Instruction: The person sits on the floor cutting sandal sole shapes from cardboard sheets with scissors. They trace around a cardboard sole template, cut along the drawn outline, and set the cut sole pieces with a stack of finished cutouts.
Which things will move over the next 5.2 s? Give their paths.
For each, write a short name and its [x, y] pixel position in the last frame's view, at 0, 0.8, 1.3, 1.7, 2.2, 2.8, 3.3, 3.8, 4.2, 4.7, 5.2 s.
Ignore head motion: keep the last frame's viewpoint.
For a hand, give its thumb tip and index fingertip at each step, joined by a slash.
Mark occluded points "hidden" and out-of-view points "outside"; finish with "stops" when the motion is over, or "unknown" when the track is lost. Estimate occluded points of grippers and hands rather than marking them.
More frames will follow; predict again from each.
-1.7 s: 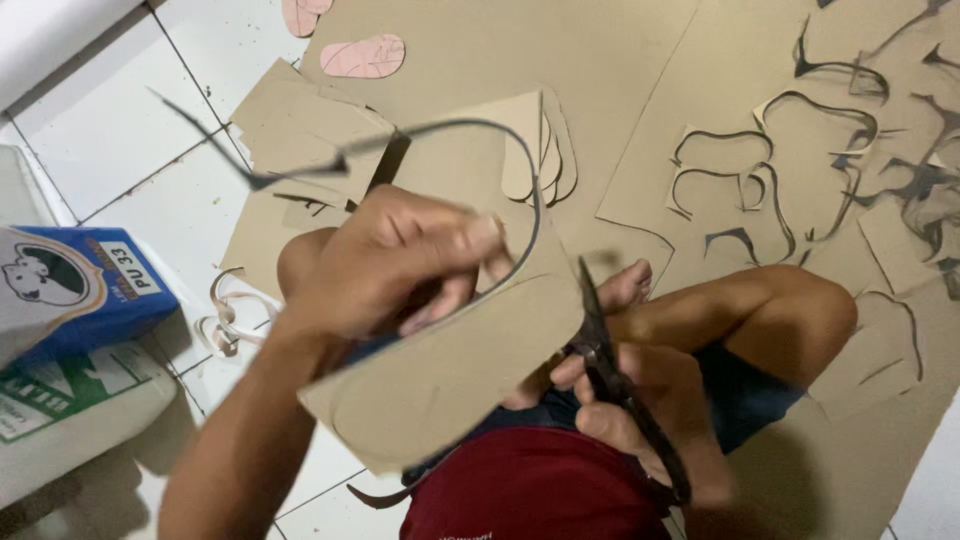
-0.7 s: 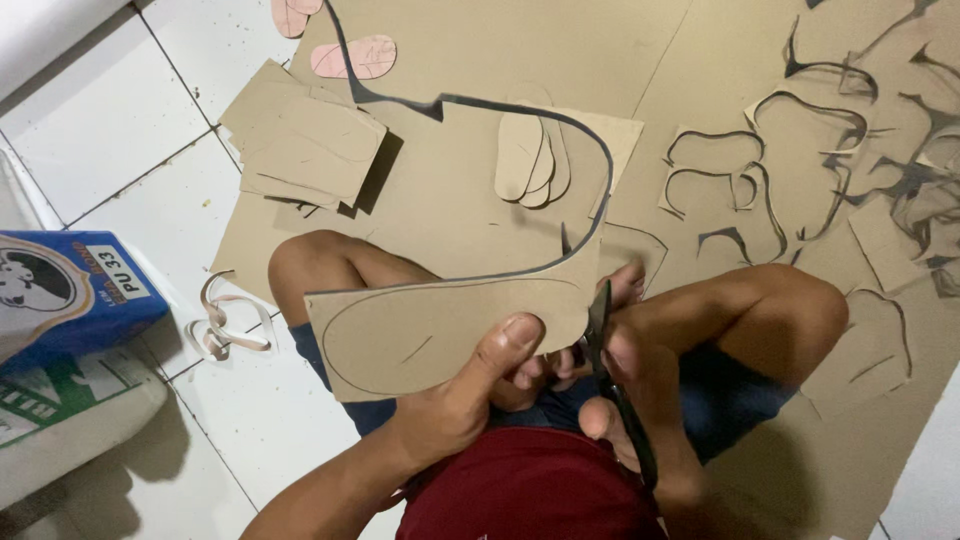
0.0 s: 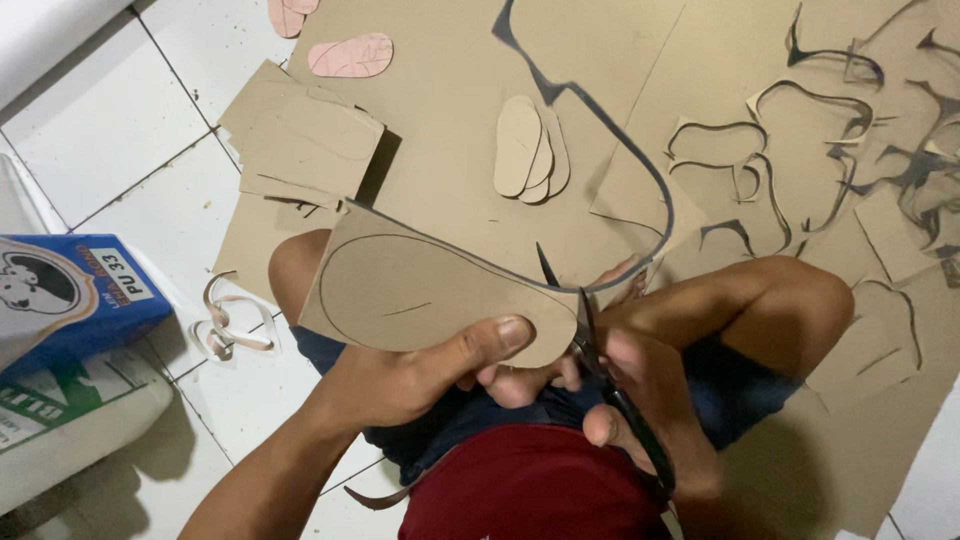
black scissors: [594, 357] [587, 366] [599, 390] [617, 400] [622, 407] [597, 377] [588, 370] [584, 370] [582, 364] [573, 324] [568, 314]
cardboard piece with one sole outline: [442, 300] [469, 255] [495, 289] [525, 324] [537, 349] [529, 357] [520, 374] [509, 388] [499, 384] [463, 302] [460, 282]
long curved cardboard offcut: [615, 132] [773, 179] [732, 127] [677, 134] [731, 289] [687, 366] hidden hidden hidden hidden hidden
left hand: [515, 323]/[510, 341] [484, 276]/[494, 290] [501, 308]/[524, 325] [528, 327]/[549, 334] [529, 325]/[563, 334] [515, 304]/[564, 290] [515, 325]/[535, 334] [519, 341]/[538, 343] [513, 344]/[534, 343] [516, 288]/[522, 287] [501, 268]/[519, 273]
right hand: [593, 415]/[571, 372] [576, 423]/[553, 375] [561, 414]/[559, 357] [576, 405]/[578, 383] [579, 381]/[590, 370] [573, 393]/[573, 381] [561, 394]/[557, 366] [562, 402]/[553, 368] [559, 402]/[562, 385] [551, 364]/[550, 344] [562, 351]/[540, 332]

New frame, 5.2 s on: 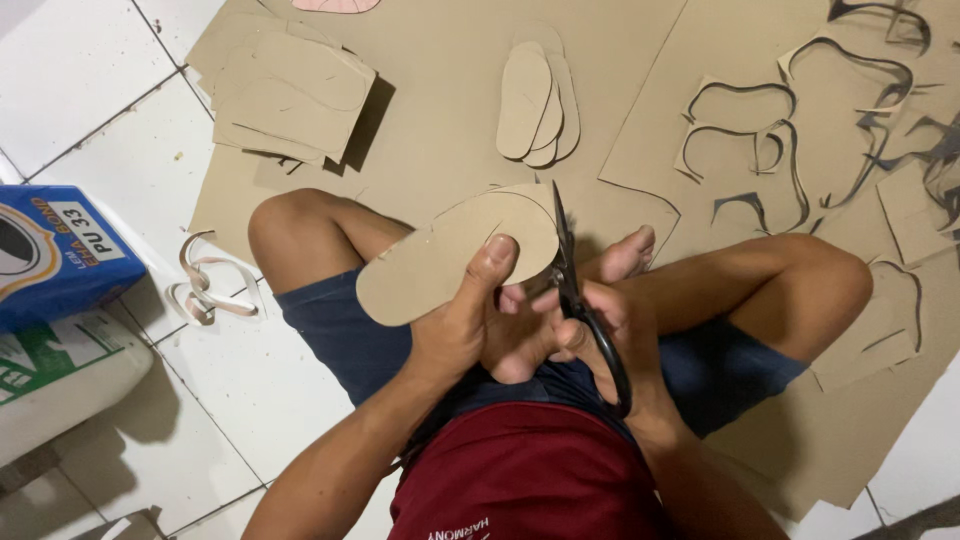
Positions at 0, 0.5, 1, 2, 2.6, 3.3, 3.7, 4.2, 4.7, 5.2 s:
black scissors: [571, 291] [571, 295] [573, 300] [580, 325] [699, 247] [617, 237] [617, 237] [617, 237] [594, 261] [583, 259]
cardboard piece with one sole outline: [458, 255] [451, 243] [451, 246] [449, 261] [548, 106] stops
cardboard sheet with traced soles: [295, 93] [295, 93] [295, 93] [295, 93] [295, 93] [295, 93] outside outside outside outside
long curved cardboard offcut: hidden hidden hidden hidden [465, 126] [437, 108] [657, 68] [638, 150] stops
left hand: [503, 242]/[522, 247] [503, 240]/[514, 237] [508, 254]/[513, 253] [500, 299]/[501, 297] [544, 278]/[537, 257] [450, 172]/[436, 170] [750, 245]/[773, 187] [462, 173]/[458, 158] [447, 47]/[390, 1] [458, 41]/[401, 14]
right hand: [564, 332]/[539, 308] [563, 335]/[545, 318] [565, 339]/[556, 325] [567, 365]/[574, 355] [651, 223]/[656, 232] [591, 240]/[592, 249] [594, 237]/[591, 246] [586, 244]/[590, 244] [565, 267]/[589, 254] [559, 264]/[583, 259]

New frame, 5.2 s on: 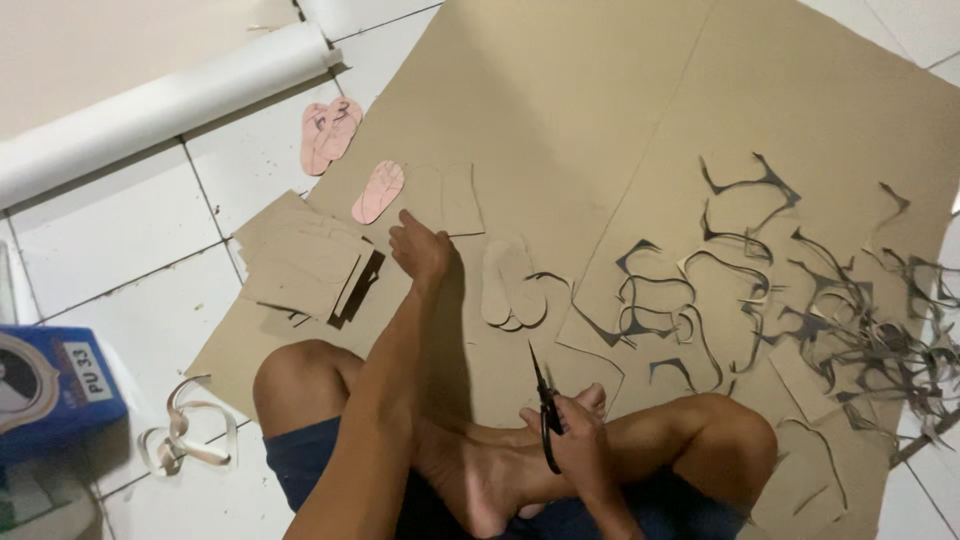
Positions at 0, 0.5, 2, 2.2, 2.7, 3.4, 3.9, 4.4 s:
black scissors: [547, 408] [553, 400] [559, 447] [557, 449] [566, 453] [565, 450] [570, 447] [571, 457]
cardboard sheet with traced soles: [442, 199] [442, 256] [531, 323] [529, 323] [533, 353] [532, 376] [531, 393] [533, 412]
left hand: [444, 228]/[401, 207] [402, 246]/[399, 227] [513, 375]/[462, 431] [513, 379]/[474, 431] [516, 393]/[515, 436] [516, 385]/[520, 406] [511, 373]/[523, 377] [511, 378]/[524, 377]
right hand: [527, 412]/[547, 408] [539, 408]/[541, 411] [539, 480]/[535, 444] [538, 482]/[538, 457] [541, 460]/[535, 444] [544, 473]/[535, 457] [541, 457]/[535, 436] [545, 463]/[540, 459]

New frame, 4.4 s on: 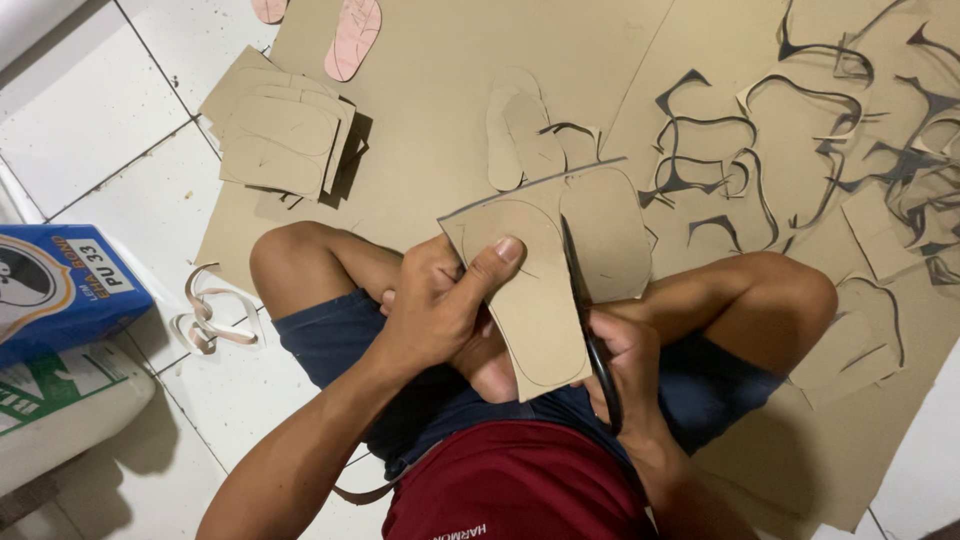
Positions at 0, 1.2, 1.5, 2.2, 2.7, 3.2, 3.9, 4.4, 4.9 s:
black scissors: [590, 330] [576, 332] [573, 334] [574, 307] [577, 318] [577, 316] [560, 320] [557, 328] [567, 341]
cardboard sheet with traced soles: [528, 285] [503, 342] [488, 344] [467, 292] [467, 296] [470, 282] [444, 231] [458, 241] [479, 249]
left hand: [511, 249]/[530, 248] [518, 292]/[524, 305] [515, 300]/[527, 312] [516, 278]/[542, 288] [512, 282]/[543, 293] [513, 281]/[522, 279] [477, 248]/[490, 234] [463, 236]/[477, 233] [463, 244]/[487, 221]
right hand: [561, 336]/[557, 333] [551, 353]/[549, 345] [551, 362]/[556, 358] [558, 342]/[542, 317] [566, 353]/[550, 330] [572, 357]/[554, 339] [559, 374]/[544, 351] [555, 384]/[546, 359] [564, 380]/[548, 359]

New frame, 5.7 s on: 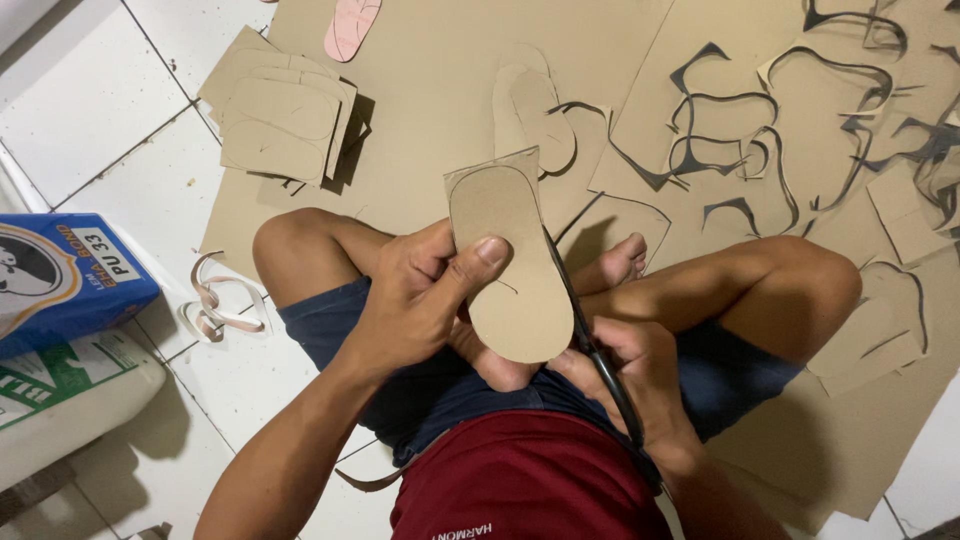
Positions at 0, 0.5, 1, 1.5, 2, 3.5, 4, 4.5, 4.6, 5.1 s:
black scissors: [585, 336] [601, 350] [609, 363] [592, 342] [579, 325] [574, 307] [569, 303] stops
cardboard sheet with traced soles: [510, 260] [533, 288] [542, 310] [538, 330] [524, 335] [521, 312] [520, 308] stops
left hand: [493, 244]/[522, 239] [515, 267]/[541, 259] [520, 274]/[546, 262] [522, 285]/[548, 282] [518, 284]/[542, 287] [522, 282]/[545, 288] [521, 278]/[542, 283] [519, 273]/[539, 280] stops
right hand: [547, 348]/[549, 321] [557, 346]/[557, 322] [566, 334]/[553, 320] [562, 342]/[549, 319] [557, 345]/[550, 319] [558, 334]/[550, 326] [557, 332]/[551, 324] [552, 327]/[548, 327] stops

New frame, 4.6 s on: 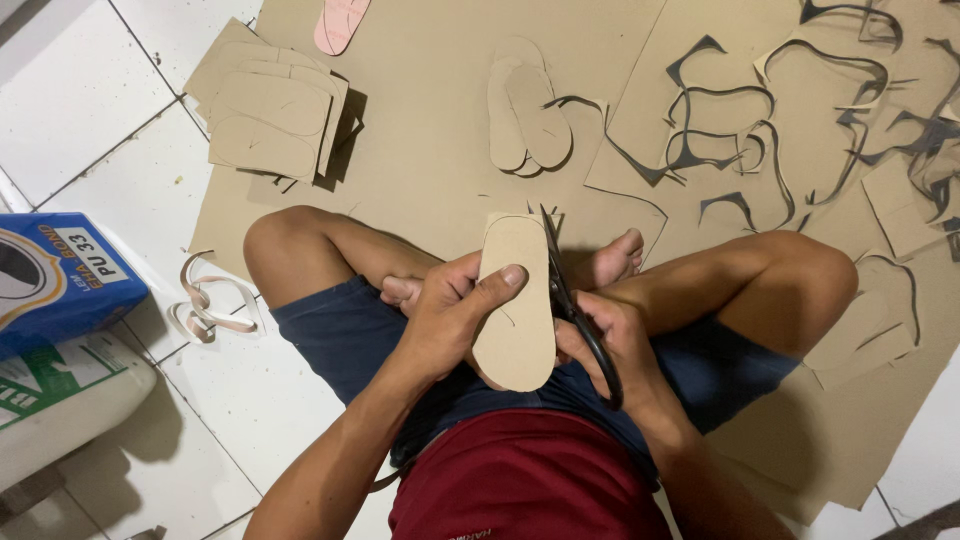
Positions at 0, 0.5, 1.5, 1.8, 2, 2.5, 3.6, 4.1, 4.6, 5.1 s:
black scissors: [562, 299] [563, 298] [563, 298] [562, 297] [561, 298] [562, 297] [562, 296] [570, 303] [587, 310] [592, 329]
cardboard sheet with traced soles: [514, 301] [515, 300] [516, 299] [516, 298] [517, 299] [516, 297] [518, 300] [524, 309] [531, 309] [543, 330]
left hand: [516, 270]/[536, 278] [515, 268]/[537, 274] [508, 263]/[539, 269] [509, 263]/[537, 268] [507, 262]/[537, 268] [501, 259]/[536, 269] [514, 271]/[538, 275] [517, 278]/[543, 285] [522, 287]/[543, 278] [530, 297]/[548, 291]
right hand: [549, 323]/[547, 327] [549, 320]/[548, 327] [551, 319]/[549, 321] [550, 318]/[550, 324] [549, 317]/[551, 326] [548, 317]/[550, 324] [550, 315]/[549, 315] [559, 331]/[543, 321] [564, 343]/[548, 322] [555, 335]/[553, 316]

